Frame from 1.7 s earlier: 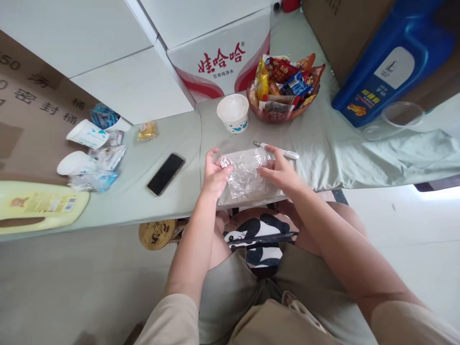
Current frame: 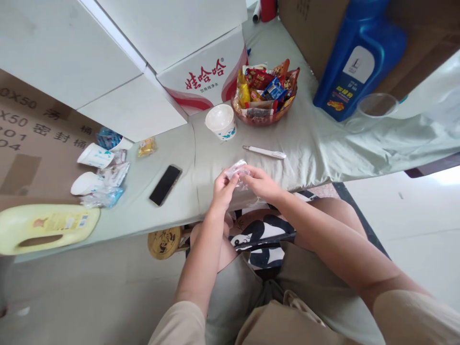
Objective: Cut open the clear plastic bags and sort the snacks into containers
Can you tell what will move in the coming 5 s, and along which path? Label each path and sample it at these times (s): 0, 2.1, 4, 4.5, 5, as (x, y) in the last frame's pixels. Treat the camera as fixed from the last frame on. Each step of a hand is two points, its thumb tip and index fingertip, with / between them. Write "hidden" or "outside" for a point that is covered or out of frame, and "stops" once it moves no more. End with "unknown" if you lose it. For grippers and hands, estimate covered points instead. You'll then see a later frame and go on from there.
clear plastic bag: (236, 173) (218, 118) (267, 87) (271, 60) (271, 60)
white paper cup with blue print: (221, 122) (221, 122) (267, 93) (272, 69) (272, 69)
red basket of snacks: (265, 95) (265, 95) (266, 35) (266, 31) (266, 31)
left hand: (238, 173)/(235, 170) (222, 106)/(221, 105) (260, 105)/(256, 103) (267, 109)/(272, 84) (227, 175)/(227, 172)
right hand: (238, 175)/(236, 176) (239, 177)/(233, 181) (262, 75)/(268, 79) (271, 103)/(268, 110) (256, 120)/(258, 119)

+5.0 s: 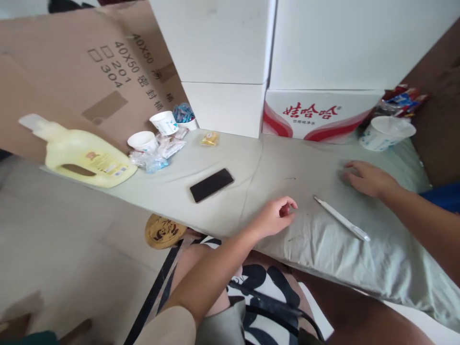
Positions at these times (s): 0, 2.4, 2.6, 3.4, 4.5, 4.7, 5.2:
white paper cup with blue print: (165, 123) hidden (171, 95) (329, 134) (280, 168) stops
white rectangular paper bowl: (188, 124) hidden (180, 131) (299, 140) (329, 162) stops
white utility knife: (342, 218) (342, 218) (342, 218) (342, 218) (342, 218) (342, 218) (329, 206)
left hand: (297, 216)/(297, 212) (249, 215)/(253, 217) (248, 213)/(251, 217) (249, 207)/(258, 208) (284, 191)/(284, 194) (288, 189)/(289, 192) (178, 182)/(178, 183)

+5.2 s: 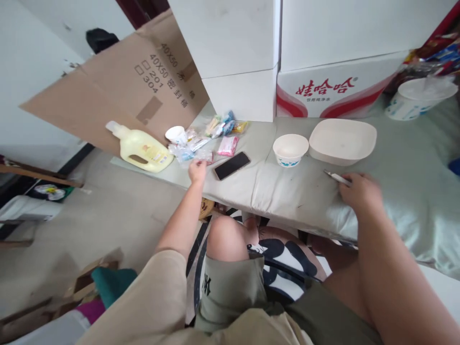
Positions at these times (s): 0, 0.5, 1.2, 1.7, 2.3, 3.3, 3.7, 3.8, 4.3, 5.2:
white utility knife: (339, 179) (351, 183) (346, 185) (335, 194) (318, 184) (326, 181) (307, 184) (308, 182) (335, 178) (339, 179)
clear plastic bag: (203, 156) (204, 156) (256, 170) (311, 184) (306, 188) (290, 174) (297, 177) (296, 174) (296, 180) (287, 181)
brown snack packet: (206, 158) (207, 158) (257, 171) (309, 190) (307, 193) (290, 176) (295, 178) (295, 176) (296, 182) (295, 186)
left hand: (204, 163)/(204, 164) (209, 154)/(200, 152) (258, 174)/(255, 168) (304, 182)/(308, 173) (306, 187)/(306, 186) (292, 172)/(284, 158) (300, 188)/(295, 161) (300, 183)/(294, 160) (293, 183)/(295, 169) (268, 173)/(268, 162)
right hand: (342, 183)/(339, 178) (351, 189)/(347, 185) (331, 192)/(334, 189) (319, 199)/(318, 194) (309, 187)/(310, 187) (320, 187)/(318, 177) (306, 187)/(304, 182) (309, 187)/(306, 185) (339, 182)/(335, 176) (351, 185)/(342, 182)

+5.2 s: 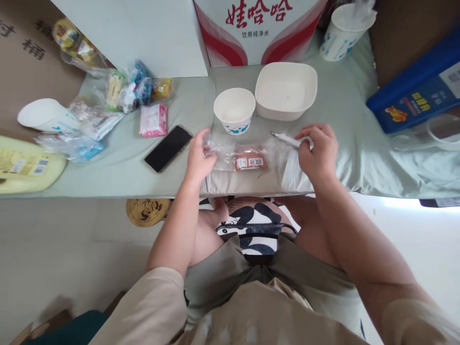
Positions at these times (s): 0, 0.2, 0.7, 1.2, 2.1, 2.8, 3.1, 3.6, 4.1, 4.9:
white utility knife: (292, 141) (299, 148) stops
clear plastic bag: (241, 155) (244, 160) (231, 148) (222, 152) (218, 164) (201, 159) (211, 152) (241, 136) (246, 156) (246, 161)
brown snack packet: (249, 159) (250, 160) (248, 165) (258, 166) (273, 94) stops
left hand: (217, 151)/(213, 137) (225, 149)/(223, 153) (204, 130)/(204, 147) (182, 123)/(187, 141) (185, 136)/(181, 141) (180, 143)/(189, 153) (182, 146)/(187, 153) (189, 150)/(182, 134) (199, 149)/(197, 143) (195, 145)/(187, 150)
right hand: (301, 144)/(293, 143) (277, 162)/(267, 165) (250, 172)/(243, 159) (254, 173)/(253, 158) (249, 185)/(243, 166) (247, 166)/(255, 135) (233, 175)/(234, 168) (286, 139)/(298, 121) (291, 146)/(290, 145) (294, 151)/(305, 153)

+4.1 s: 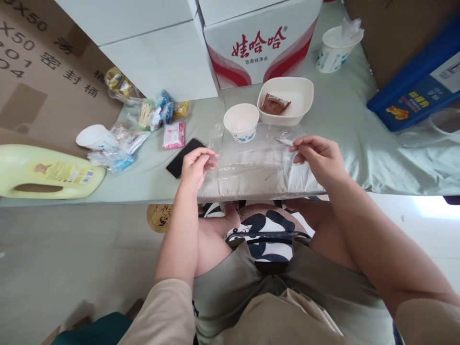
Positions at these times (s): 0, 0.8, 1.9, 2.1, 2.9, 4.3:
clear plastic bag: (253, 158) (252, 162) (272, 203) (266, 180) (256, 160) (255, 162)
left hand: (212, 155)/(210, 150) (209, 150)/(202, 155) (223, 143)/(227, 146) (213, 135)/(236, 144) (240, 155)/(240, 150) (234, 150)/(232, 156)
right hand: (293, 146)/(292, 146) (294, 150)/(305, 151) (264, 185)/(268, 184) (266, 162)/(271, 161) (273, 154)/(270, 150) (278, 146)/(273, 156)

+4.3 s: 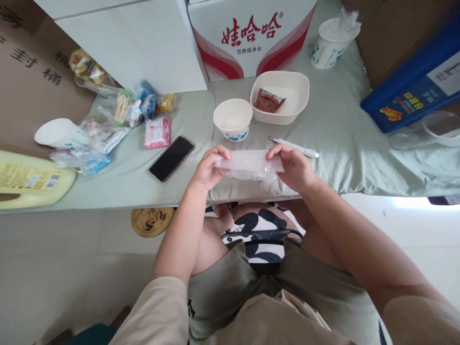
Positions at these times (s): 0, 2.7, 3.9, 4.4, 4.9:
white utility knife: (296, 148) (296, 148) (296, 148) (260, 152) (281, 147)
pink snack packet: (157, 132) hidden (246, 158) (245, 150) (233, 151)
clear plastic wrapping bag: (157, 132) hidden (246, 158) (245, 150) (233, 151)
right hand: (275, 148)/(269, 159) (257, 159)/(254, 162) (294, 146)/(293, 140) (265, 153)/(267, 169) unknown

